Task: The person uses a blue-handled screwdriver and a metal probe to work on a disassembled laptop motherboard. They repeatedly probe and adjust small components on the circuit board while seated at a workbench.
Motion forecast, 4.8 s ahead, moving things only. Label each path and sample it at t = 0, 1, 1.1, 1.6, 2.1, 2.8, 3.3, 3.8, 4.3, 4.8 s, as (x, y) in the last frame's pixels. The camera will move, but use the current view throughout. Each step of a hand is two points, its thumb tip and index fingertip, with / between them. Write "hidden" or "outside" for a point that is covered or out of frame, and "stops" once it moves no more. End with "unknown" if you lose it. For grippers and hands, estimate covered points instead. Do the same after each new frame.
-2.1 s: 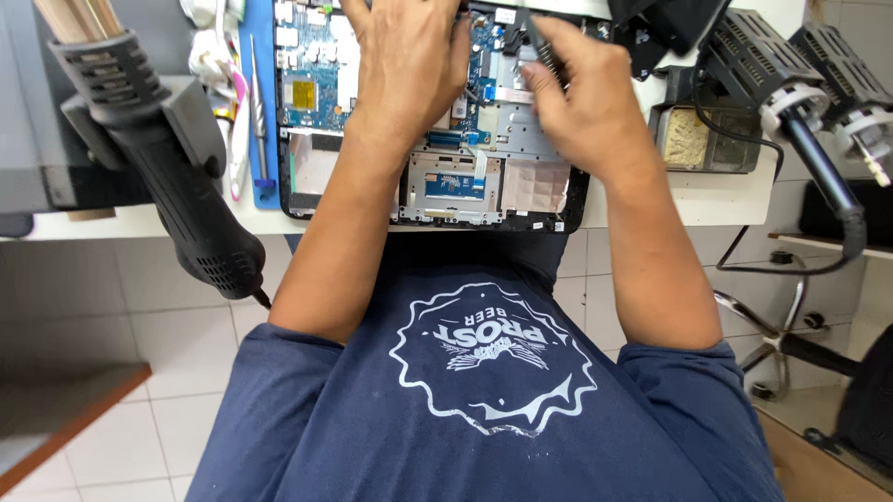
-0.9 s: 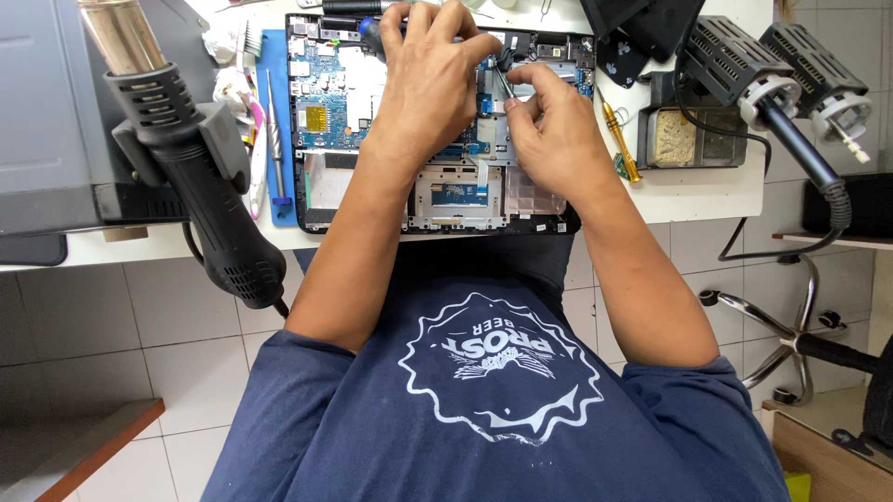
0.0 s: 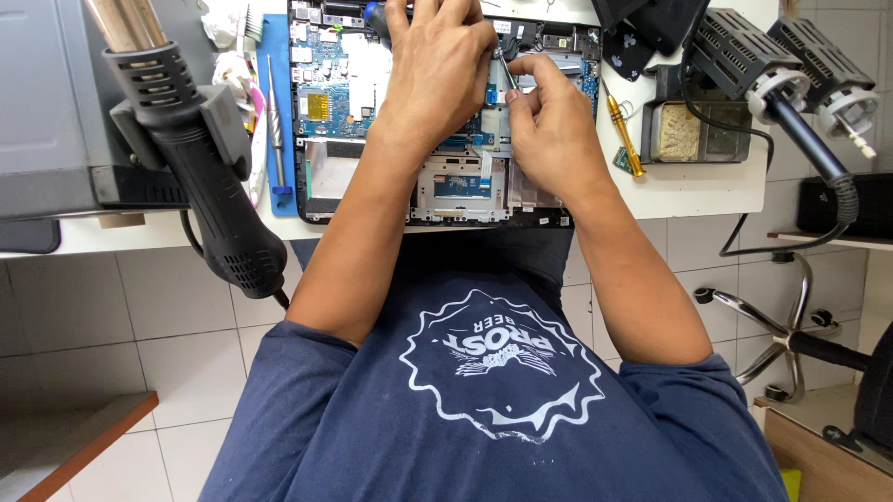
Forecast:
left hand: (487, 47)/(483, 51) (487, 42)/(479, 49) (485, 42)/(479, 47) (480, 36)/(482, 32) unknown

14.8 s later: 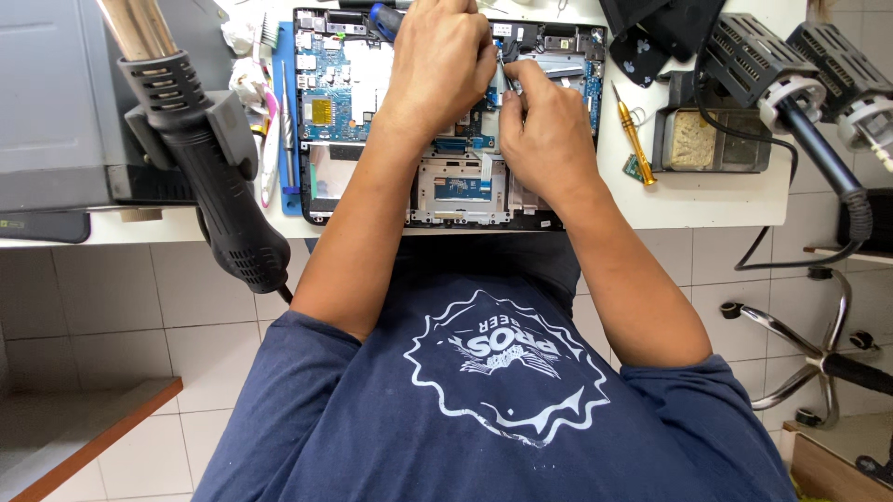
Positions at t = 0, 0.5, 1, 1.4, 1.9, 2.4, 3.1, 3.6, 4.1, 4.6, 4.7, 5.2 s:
thin metal probe with dark handle: (509, 81) (508, 85) (505, 89) (536, 61) (514, 61) (502, 69) (503, 64) (504, 67) (508, 70) (507, 73) (505, 75) (502, 62)
left hand: (489, 41)/(473, 50) (481, 37)/(463, 50) (480, 34)/(482, 38) (445, 23)/outside (456, 65)/(473, 50) (457, 62)/(481, 55) (456, 59)/(484, 54) (458, 63)/(477, 49) (458, 61)/(490, 43) (451, 64)/(480, 44) (449, 63)/(472, 43) (451, 61)/(469, 43)
right hand: (512, 93)/(502, 77) (506, 99)/(500, 68) (508, 105)/(499, 79) (532, 93)/(530, 44) (521, 74)/(512, 68) (518, 79)/(506, 77) (516, 75)/(505, 70) (505, 84)/(509, 80) (511, 84)/(509, 73) (513, 86)/(510, 74) (509, 89)/(507, 78) (510, 81)/(508, 73)

